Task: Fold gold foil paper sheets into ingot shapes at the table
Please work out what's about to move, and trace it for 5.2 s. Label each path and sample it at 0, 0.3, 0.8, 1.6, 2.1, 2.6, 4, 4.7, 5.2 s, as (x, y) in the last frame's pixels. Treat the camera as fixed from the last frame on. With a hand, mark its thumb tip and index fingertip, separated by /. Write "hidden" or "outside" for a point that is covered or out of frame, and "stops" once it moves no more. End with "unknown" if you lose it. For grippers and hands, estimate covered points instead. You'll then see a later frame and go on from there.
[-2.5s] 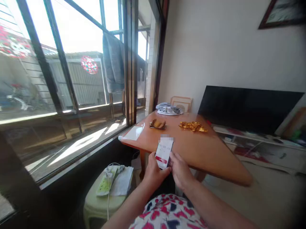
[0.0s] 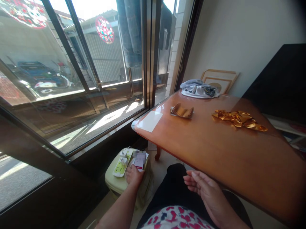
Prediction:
left hand: (143, 171)/(134, 167) (143, 171)/(133, 166) (143, 172)/(133, 169) (144, 171)/(132, 168) (158, 174)/(157, 170) (175, 170)/(174, 174) (205, 144)/(199, 147) (204, 131)/(197, 135) unknown
right hand: (193, 172)/(188, 173) (193, 172)/(188, 173) (193, 173)/(188, 175) (195, 175)/(188, 177) (197, 178)/(189, 180) (233, 172)/(222, 172) (240, 167)/(236, 178) (240, 143)/(237, 154) (235, 134)/(232, 141)

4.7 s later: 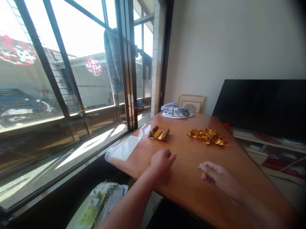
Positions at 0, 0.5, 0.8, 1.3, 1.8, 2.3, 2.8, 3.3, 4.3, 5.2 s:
gold foil sheet with white back: hidden hidden (160, 130) (160, 130) (164, 128) (165, 128) (161, 129) (160, 128) hidden (194, 142)
right hand: (201, 166)/(203, 176) (202, 154)/(202, 161) (203, 156)/(203, 163) (201, 157)/(202, 165) (202, 157)/(203, 164) (202, 156)/(203, 163) (202, 157)/(203, 165) (201, 157)/(202, 165) (201, 157)/(201, 165) (204, 155)/(201, 153)

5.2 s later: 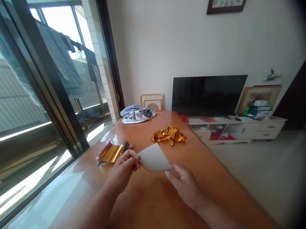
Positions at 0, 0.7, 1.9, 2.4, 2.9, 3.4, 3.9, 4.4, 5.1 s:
gold foil sheet with white back: (154, 158) (159, 174) (164, 169) stops
left hand: (138, 157)/(137, 158) (153, 165)/(144, 152) (163, 187)/(163, 182) (160, 187)/(160, 188) (161, 186)/(160, 188) (159, 183)/(157, 189) (157, 180)/(153, 188) stops
right hand: (168, 173)/(165, 168) (170, 172)/(172, 156) (172, 171)/(170, 170) (181, 178)/(178, 178) (179, 187)/(174, 183) (174, 179)/(176, 185) (173, 177)/(176, 181) stops

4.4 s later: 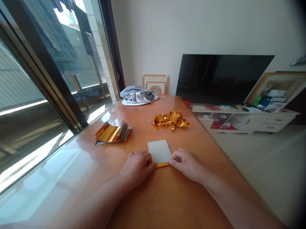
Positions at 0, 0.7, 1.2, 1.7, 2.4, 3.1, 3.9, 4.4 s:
left hand: (154, 164)/(149, 167) (154, 164)/(149, 168) (154, 165)/(154, 163) (160, 168)/(168, 168) (162, 170)/(168, 168) (164, 172)/(167, 169) (146, 172)/(148, 179) (149, 167)/(148, 174)
right hand: (171, 161)/(173, 164) (171, 162)/(174, 164) (172, 162)/(174, 164) (173, 162)/(176, 162) (173, 175)/(168, 171) (178, 173)/(176, 171) (179, 175)/(177, 173) (176, 162)/(173, 162)

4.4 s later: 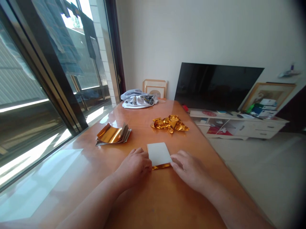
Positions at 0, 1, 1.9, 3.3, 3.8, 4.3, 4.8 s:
gold foil sheet with white back: (159, 155) (165, 145) (159, 143) (158, 154) stops
left hand: (149, 168)/(148, 174) (155, 149)/(153, 154) (151, 158)/(152, 157) (149, 163)/(151, 165) (149, 163)/(151, 165) (146, 166)/(152, 165) (154, 166)/(163, 167)
right hand: (174, 163)/(172, 163) (174, 155)/(174, 158) (172, 160)/(170, 156) (170, 161)/(172, 166) stops

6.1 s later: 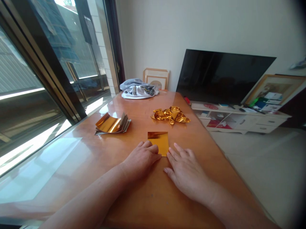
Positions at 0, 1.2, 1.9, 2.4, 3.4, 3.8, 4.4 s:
gold foil sheet with white back: (158, 144) (158, 145) (159, 144) (162, 146) (162, 139) (163, 140) (165, 147)
left hand: (160, 160)/(161, 161) (146, 158)/(148, 163) (150, 154)/(152, 155) (150, 154)/(152, 156) (157, 145)/(156, 143) (151, 145)/(153, 143) (159, 157)/(157, 160)
right hand: (166, 168)/(166, 155) (169, 168)/(168, 157) (170, 158)/(169, 159) (170, 156)/(169, 159) (167, 153)/(165, 150) (167, 152)/(164, 151) (179, 145)/(178, 134)

